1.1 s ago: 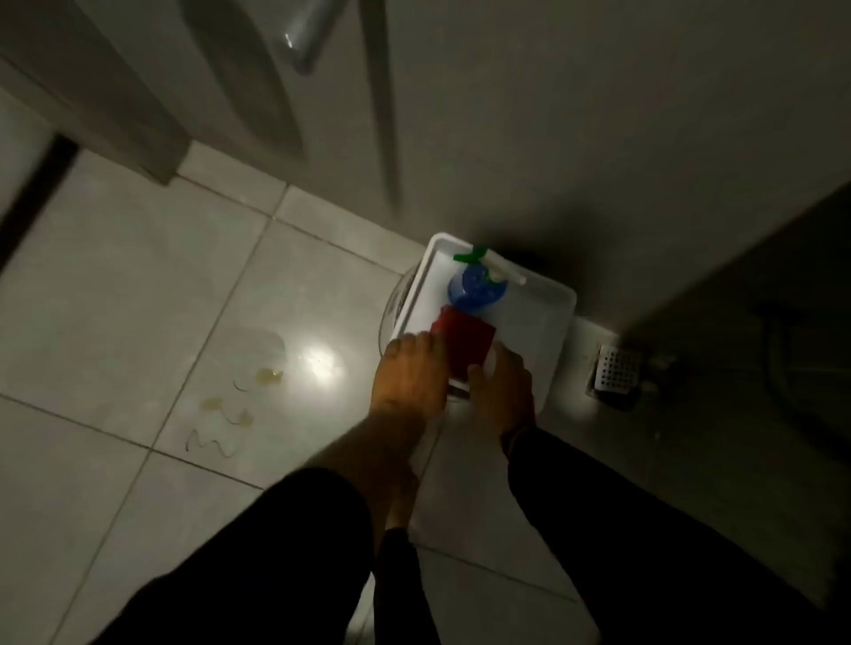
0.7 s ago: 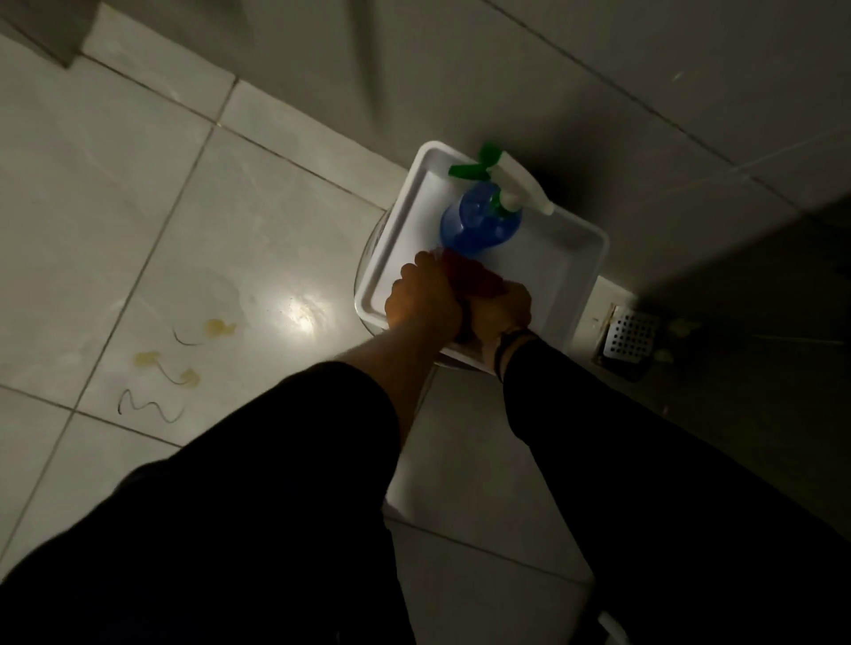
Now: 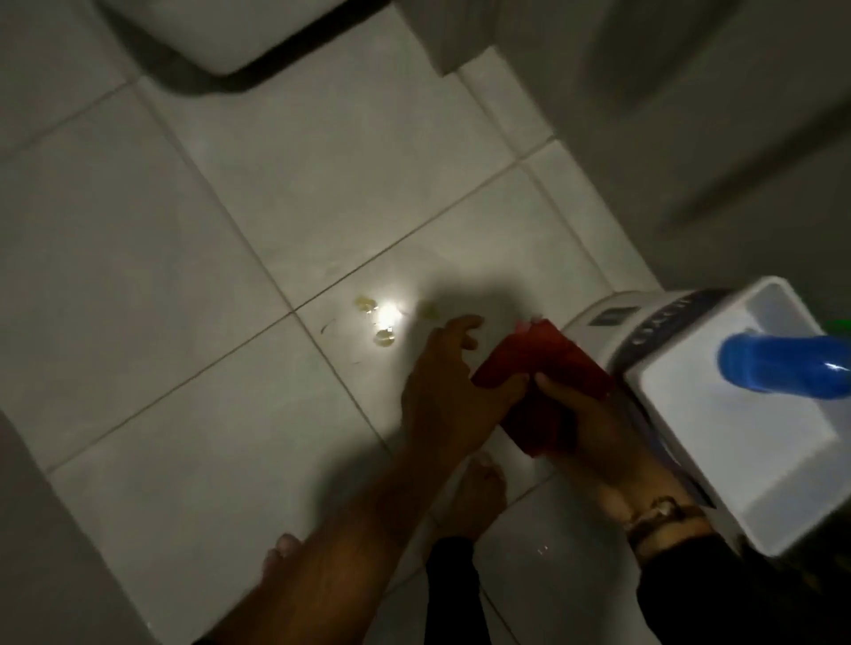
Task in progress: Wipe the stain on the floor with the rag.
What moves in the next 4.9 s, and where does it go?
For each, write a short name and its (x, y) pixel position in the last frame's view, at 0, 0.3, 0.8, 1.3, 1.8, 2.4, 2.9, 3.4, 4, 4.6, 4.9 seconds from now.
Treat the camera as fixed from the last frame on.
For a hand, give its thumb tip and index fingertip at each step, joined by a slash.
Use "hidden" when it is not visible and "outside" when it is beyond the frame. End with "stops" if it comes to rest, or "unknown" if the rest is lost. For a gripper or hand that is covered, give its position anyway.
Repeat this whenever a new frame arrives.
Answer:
red rag: (540, 379) (375, 291) (287, 309) (334, 384) (388, 340) (425, 313) (390, 248) (337, 330) (418, 306) (363, 262) (357, 406)
left hand: (511, 368)/(469, 320) (297, 361)/(265, 347) (286, 373)/(265, 349) stops
right hand: (521, 377)/(510, 353) (369, 300)/(372, 275) (290, 336)/(283, 300) (331, 400)/(329, 367) (379, 351)/(386, 317) (417, 317)/(430, 285) (382, 264)/(393, 234) (339, 356)/(337, 322) (406, 311)/(420, 278) (345, 282)/(353, 251) (356, 422)/(342, 395)

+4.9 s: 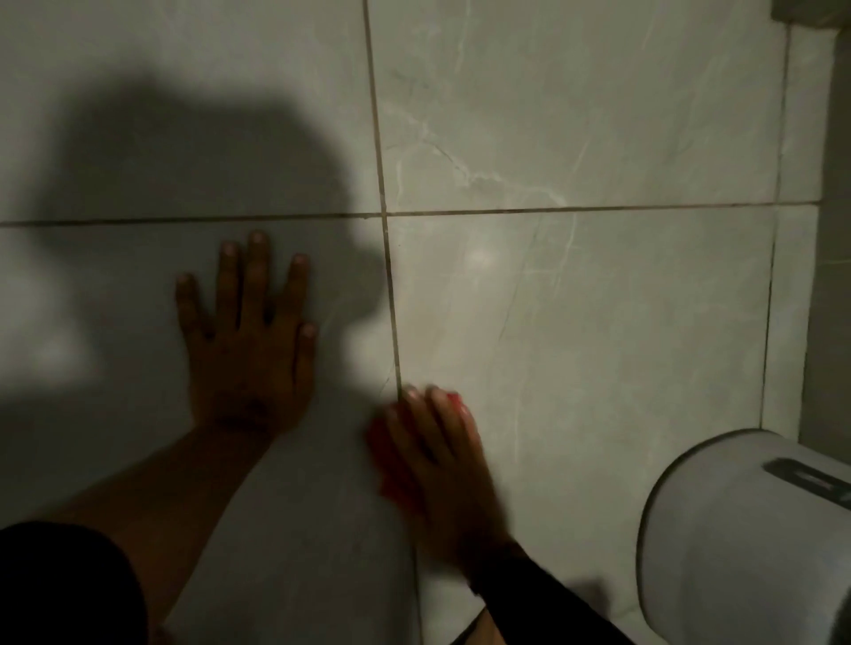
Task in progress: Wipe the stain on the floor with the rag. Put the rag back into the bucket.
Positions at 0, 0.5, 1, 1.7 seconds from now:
red rag: (415, 446) (498, 214) (574, 439) outside
left hand: (302, 324)/(285, 255) (301, 323)/(286, 254) (317, 375)/(309, 309) outside
right hand: (386, 462)/(385, 406) (462, 259)/(494, 204) (570, 453)/(578, 416) outside

